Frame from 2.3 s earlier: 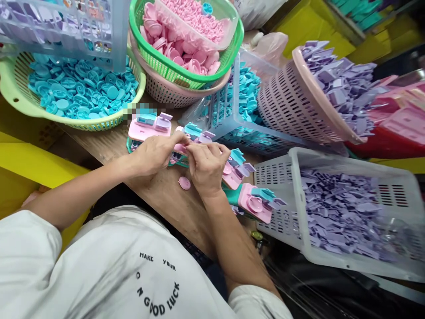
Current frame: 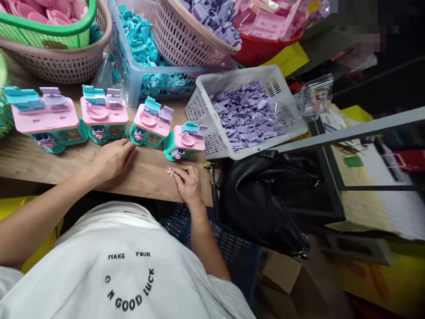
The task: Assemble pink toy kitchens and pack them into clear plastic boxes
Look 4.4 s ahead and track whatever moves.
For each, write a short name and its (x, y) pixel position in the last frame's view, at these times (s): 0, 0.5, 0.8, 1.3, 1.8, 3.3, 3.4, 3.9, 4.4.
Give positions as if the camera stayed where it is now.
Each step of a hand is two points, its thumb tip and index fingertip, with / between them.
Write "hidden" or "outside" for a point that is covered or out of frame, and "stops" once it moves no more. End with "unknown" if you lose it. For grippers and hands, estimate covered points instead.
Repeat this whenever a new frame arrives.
pink toy plate: (120, 162) (116, 162) (115, 160) (110, 160) (110, 158) hidden hidden hidden hidden
left hand: (133, 153)/(134, 153) (120, 158)/(114, 168) (119, 157)/(119, 162) (112, 157)/(114, 160) (111, 160)/(117, 165) (35, 147)/(55, 145) outside/(20, 135) (27, 154)/(38, 136) (28, 151)/(42, 139)
right hand: (175, 174)/(172, 170) (145, 161)/(144, 164) (126, 158)/(127, 156) (117, 159)/(116, 158) (115, 159)/(112, 160) (70, 147)/(63, 147) (55, 140)/(51, 142) (36, 144)/(36, 143) (39, 141)/(32, 142)

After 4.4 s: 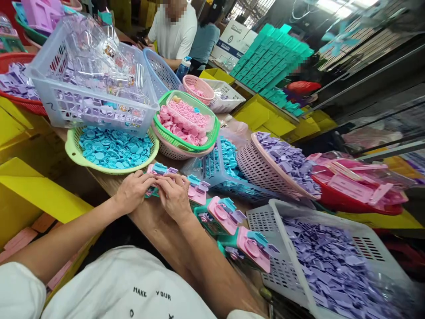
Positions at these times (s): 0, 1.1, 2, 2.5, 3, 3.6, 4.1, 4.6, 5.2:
handful of blue round parts: hidden hidden hidden (112, 145) (106, 142) (99, 138) (99, 140) stops
left hand: (148, 186)/(157, 182) (195, 235)/(207, 237) (120, 159)/(121, 155) (112, 135)/(117, 142) unknown
right hand: (158, 184)/(154, 183) (195, 240)/(195, 229) (159, 167)/(156, 167) (128, 143)/(128, 139) (131, 155)/(128, 154) (110, 156)/(110, 151) (135, 142)/(137, 139) (123, 146)/(121, 147) (121, 138)/(116, 137)

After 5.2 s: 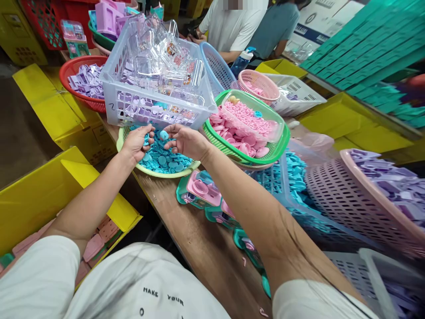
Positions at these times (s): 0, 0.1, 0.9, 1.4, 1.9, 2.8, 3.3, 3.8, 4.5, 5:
handful of blue round parts: (147, 139) (148, 142) (149, 143) (149, 143) (149, 143) (149, 141) (148, 141) (150, 139) (187, 219) (195, 218)
left hand: (154, 125)/(153, 131) (156, 127)/(155, 132) (156, 130)/(156, 134) (155, 130)/(155, 133) (158, 131)/(155, 133) (158, 129)/(155, 133) (159, 128)/(155, 132) (156, 126)/(159, 129) (191, 210)/(199, 211) (193, 202)/(204, 214)
right hand: (168, 138)/(162, 136) (166, 139)/(164, 142) (166, 149)/(162, 153) (172, 134)/(173, 140) (172, 161)/(172, 157) (177, 132)/(177, 138) (166, 153)/(167, 151) (223, 183)/(219, 185) (220, 191)/(215, 194) (207, 218)/(201, 210)

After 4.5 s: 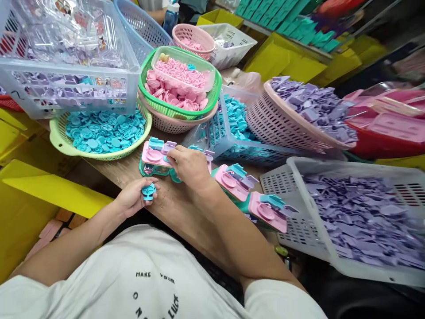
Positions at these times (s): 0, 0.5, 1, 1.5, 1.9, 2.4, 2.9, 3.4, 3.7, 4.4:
handful of blue round parts: (148, 191) (156, 188) (160, 194) (159, 184) hidden hidden hidden hidden hidden (166, 192)
blue round lid: hidden hidden hidden hidden hidden (175, 158) (169, 154) (170, 154) (169, 154) (170, 149)
left hand: (151, 182)/(157, 180) (152, 175)/(162, 181) (167, 175)/(168, 184) (169, 181)/(170, 185) (167, 175)/(172, 177) (166, 177)/(170, 173) (165, 177)/(169, 162) (164, 176)/(168, 160) (163, 175)/(167, 157) (165, 170)/(176, 175)
right hand: (169, 156)/(169, 160) (162, 183)/(156, 179) (163, 186)/(157, 181) (171, 177)/(166, 173) (173, 170)/(169, 170) (176, 160)/(173, 160) (174, 155)/(173, 152) (174, 156)/(172, 154) (174, 157)/(170, 156) (185, 177)/(176, 176)

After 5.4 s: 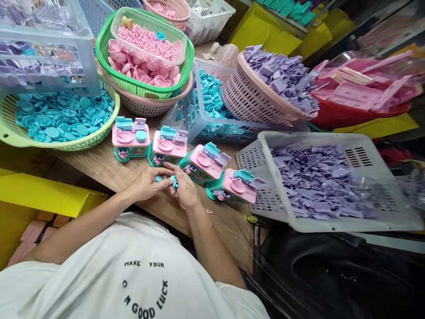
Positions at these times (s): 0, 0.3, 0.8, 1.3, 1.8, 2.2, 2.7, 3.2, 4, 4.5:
handful of blue round parts: (159, 179) (154, 177) (158, 176) (160, 175) (162, 183) hidden hidden hidden (163, 174) (202, 200)
blue round lid: hidden hidden hidden hidden hidden (180, 171) (178, 157) (180, 147) (179, 145) (183, 137)
small blue burner piece: (174, 180) (171, 180) (181, 151) (176, 149) (178, 148) (178, 148) (178, 148) hidden hidden hidden
left hand: (177, 182)/(179, 181) (174, 181)/(170, 181) (171, 170)/(171, 171) (163, 170)/(167, 168) (178, 171)/(170, 180) (182, 156)/(172, 172) (178, 146)/(170, 167) (172, 159)/(180, 153) (168, 164)/(176, 161) (217, 207)/(219, 199)
right hand: (176, 165)/(162, 164) (171, 177)/(163, 177) (184, 152)/(180, 154) (179, 147)/(176, 149) (171, 177)/(168, 168) (176, 170)/(174, 160) (181, 162)/(176, 155) (183, 145)/(183, 146) (179, 149)/(179, 153) (235, 191)/(211, 185)

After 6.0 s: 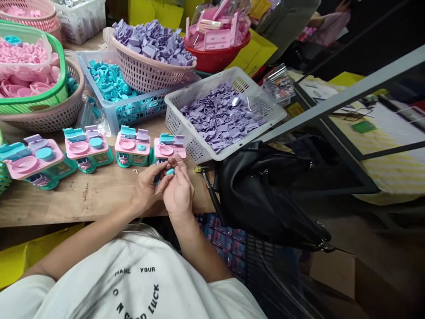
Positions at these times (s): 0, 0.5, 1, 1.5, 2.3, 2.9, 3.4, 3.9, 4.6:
handful of blue round parts: (157, 178) (157, 174) (159, 175) (157, 181) (150, 186) (146, 187) (152, 177) (157, 171) (157, 171)
blue round lid: hidden hidden (163, 173) (163, 179) (185, 178) (178, 149) stops
small blue burner piece: (170, 172) (170, 174) (179, 150) (178, 151) (178, 151) (178, 151) (178, 151) (178, 151) hidden
left hand: (170, 176)/(171, 163) (172, 169)/(168, 171) (161, 162)/(170, 163) (150, 161)/(168, 165) (161, 179)/(163, 178) (158, 179)/(161, 180) (160, 170)/(162, 168) (163, 168)/(165, 162) (157, 162)/(165, 163)
right hand: (175, 166)/(175, 153) (171, 174)/(168, 169) (181, 148)/(177, 150) (174, 166)/(174, 156) (187, 178)/(181, 172) (181, 150)/(177, 146) (182, 150)/(178, 146) (183, 152)/(175, 147) (181, 156)/(175, 150)

